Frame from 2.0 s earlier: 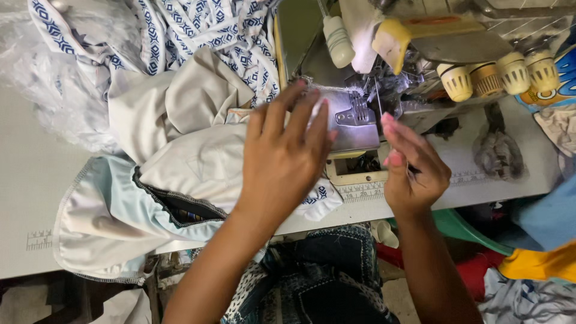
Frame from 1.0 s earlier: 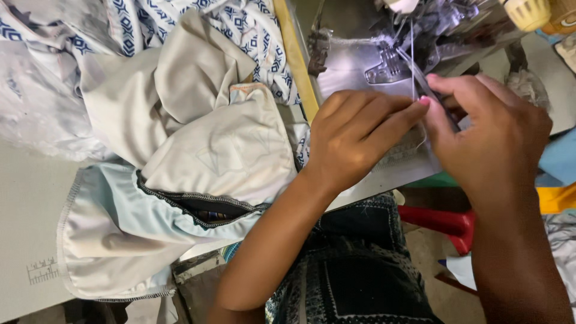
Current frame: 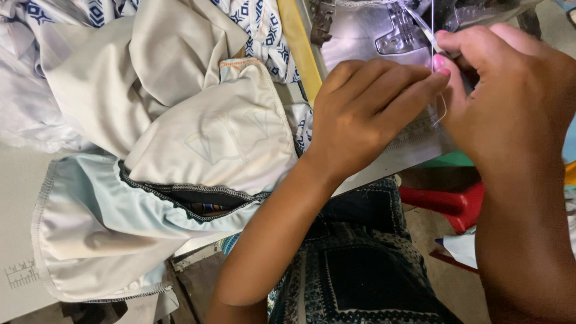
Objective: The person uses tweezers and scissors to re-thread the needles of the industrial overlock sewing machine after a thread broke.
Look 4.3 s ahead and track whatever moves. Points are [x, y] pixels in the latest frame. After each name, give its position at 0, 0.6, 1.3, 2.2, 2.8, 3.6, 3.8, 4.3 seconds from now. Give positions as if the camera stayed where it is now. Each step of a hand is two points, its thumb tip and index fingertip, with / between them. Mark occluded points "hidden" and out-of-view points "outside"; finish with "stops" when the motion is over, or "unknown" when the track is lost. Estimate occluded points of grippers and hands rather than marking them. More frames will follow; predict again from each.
metal tweezers: [430, 37] [442, 44] [432, 33] [433, 37] [438, 47] [437, 45] [436, 43] [443, 36]
left hand: [424, 79]/[441, 73] [423, 73]/[441, 70] [419, 78]/[439, 70] [413, 75]/[434, 73] [417, 78]/[436, 70] [423, 81]/[438, 74] [422, 82]/[440, 74] [424, 73]/[439, 69]
right hand: [444, 60]/[439, 37] [458, 58]/[448, 37] [444, 54]/[440, 35] [454, 57]/[442, 38] [449, 60]/[442, 40] [445, 62]/[440, 39] [450, 63]/[437, 38] [458, 46]/[451, 34]

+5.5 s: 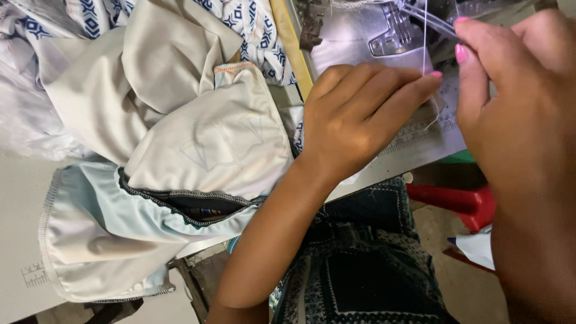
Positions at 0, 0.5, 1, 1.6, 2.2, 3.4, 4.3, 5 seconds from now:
metal tweezers: [438, 25] [440, 31] [503, 61] [319, 253] [452, 184] [553, 107] outside hidden
white sewing thread: [425, 52] [425, 51] [429, 38] [404, 58] [404, 58] [419, 4] [448, 36] [527, 218]
left hand: [421, 78]/[433, 74] [425, 82]/[433, 76] [437, 88]/[441, 81] [338, 68]/[342, 53] [363, 97]/[335, 54] [369, 20]/[363, 11] [443, 88]/[453, 69] [479, 137]/[475, 121]
right hand: [469, 42]/[458, 21] [467, 34]/[452, 21] [451, 50]/[438, 39] [330, 235]/[317, 229] [427, 180]/[416, 166] [447, 83]/[442, 71] [471, 51]/[447, 46] outside/[538, 298]

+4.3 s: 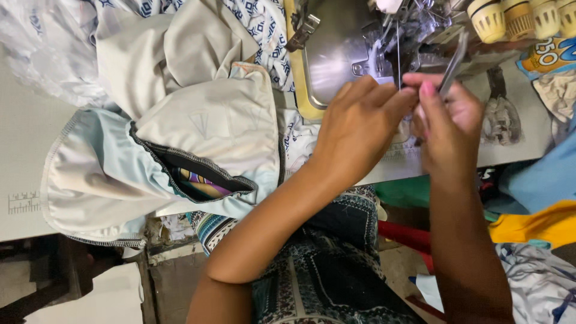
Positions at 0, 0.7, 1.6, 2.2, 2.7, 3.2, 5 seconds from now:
metal tweezers: [452, 67] hidden [513, 87] [511, 103] stops
large scissors with cloth-wrapped handles: [500, 108] [500, 108] [500, 108] [511, 107] [356, 232] hidden [463, 204]
white sewing thread: [399, 63] [442, 205] hidden hidden hidden [438, 89] [437, 91]
left hand: [402, 111]/[408, 97] [417, 143]/[416, 131] [414, 129]/[397, 134] [408, 130]/[396, 132] [427, 133]/[409, 136] [436, 144]/[417, 156] [427, 149]/[418, 154]
right hand: [422, 86]/[408, 81] [479, 268]/[452, 285] [472, 95]/[492, 93] [508, 133]/[520, 136] [347, 230]/[345, 232] unknown

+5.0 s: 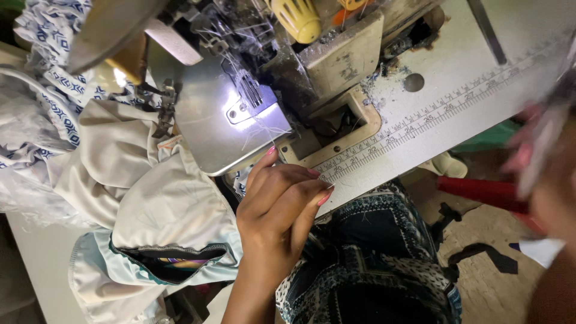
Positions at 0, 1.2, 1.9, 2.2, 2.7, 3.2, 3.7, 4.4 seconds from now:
metal tweezers: [486, 29] [487, 50] [234, 208] [235, 190] [261, 200] [270, 193] [277, 189] [266, 194]
large scissors with cloth-wrapped handles: [545, 135] outside stops
white sewing thread: [272, 140] [232, 161] [175, 179] [164, 165] [180, 147] [197, 136] [201, 132] [261, 136]
left hand: [322, 190]/[327, 191] [239, 186]/[235, 190] [154, 171]/[167, 174] [132, 163]/[157, 168] [213, 181]/[211, 185] [226, 179]/[236, 173] [229, 175]/[240, 171] [275, 201]/[271, 182]
right hand: [522, 133]/[499, 161] [497, 84]/[508, 56] [257, 178]/[225, 121] [252, 162]/[222, 117] [297, 199]/[287, 168] [302, 195]/[297, 181] [307, 193]/[302, 182] [293, 198]/[303, 196]

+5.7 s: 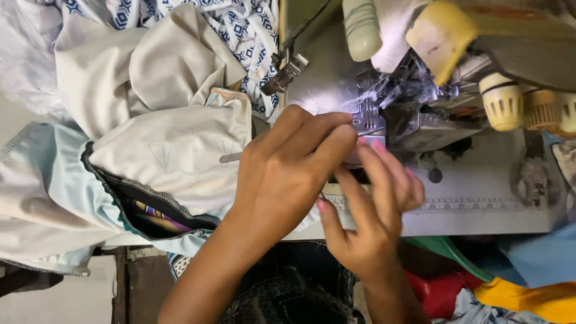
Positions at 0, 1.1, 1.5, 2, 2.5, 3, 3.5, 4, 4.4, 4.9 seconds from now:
metal tweezers: [301, 144] [299, 143] [226, 185] [182, 197] [338, 241] [331, 203] [399, 198] [352, 258] [345, 235] [360, 227]
white sewing thread: [371, 131] hidden hidden hidden hidden [346, 166] [400, 190] [394, 190] [394, 175] [372, 193]
left hand: [329, 132]/[344, 137] [321, 140]/[322, 132] [217, 193]/[216, 181] [193, 193]/[193, 191] [294, 210]/[272, 154] [310, 231]/[308, 233] [388, 233]/[379, 213] [386, 196]/[373, 192] [382, 194]/[371, 192] [376, 198]/[366, 194]
right hand: [325, 198]/[335, 169] [447, 207]/[450, 198] [384, 207]/[389, 197] [300, 156]/[295, 129] [323, 251]/[321, 212] [328, 202]/[343, 181] [415, 219]/[391, 210] [360, 251]/[346, 226] [353, 233]/[328, 210] [361, 231]/[341, 228]

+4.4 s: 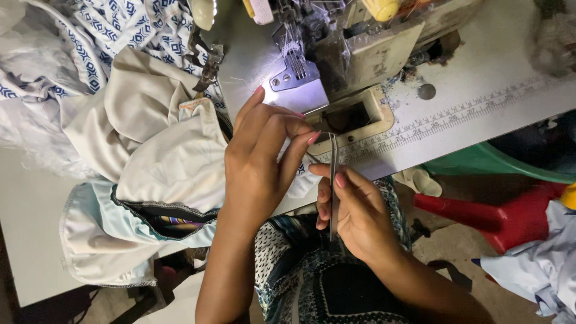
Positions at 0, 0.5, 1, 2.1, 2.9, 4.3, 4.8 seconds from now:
metal tweezers: [334, 184] [339, 172] [336, 161] [336, 157] [291, 164] [307, 171] [306, 168]
large scissors with cloth-wrapped handles: [555, 40] [555, 40] [555, 40] [555, 40] [554, 25] [408, 172] [366, 183]
white sewing thread: [317, 110] [325, 135] [320, 114] [310, 123] [279, 119] [282, 123] [283, 126]
left hand: [313, 131]/[305, 134] [313, 138]/[306, 138] [324, 140]/[322, 139] [309, 157]/[291, 134] [288, 165]/[288, 183] [294, 179]/[303, 187] [295, 176]/[301, 186]
right hand: [337, 179]/[313, 168] [341, 174]/[322, 179] [337, 168]/[315, 165] [338, 169]/[321, 178] [563, 53]/outside outside/[497, 292] [354, 272]/[355, 240]

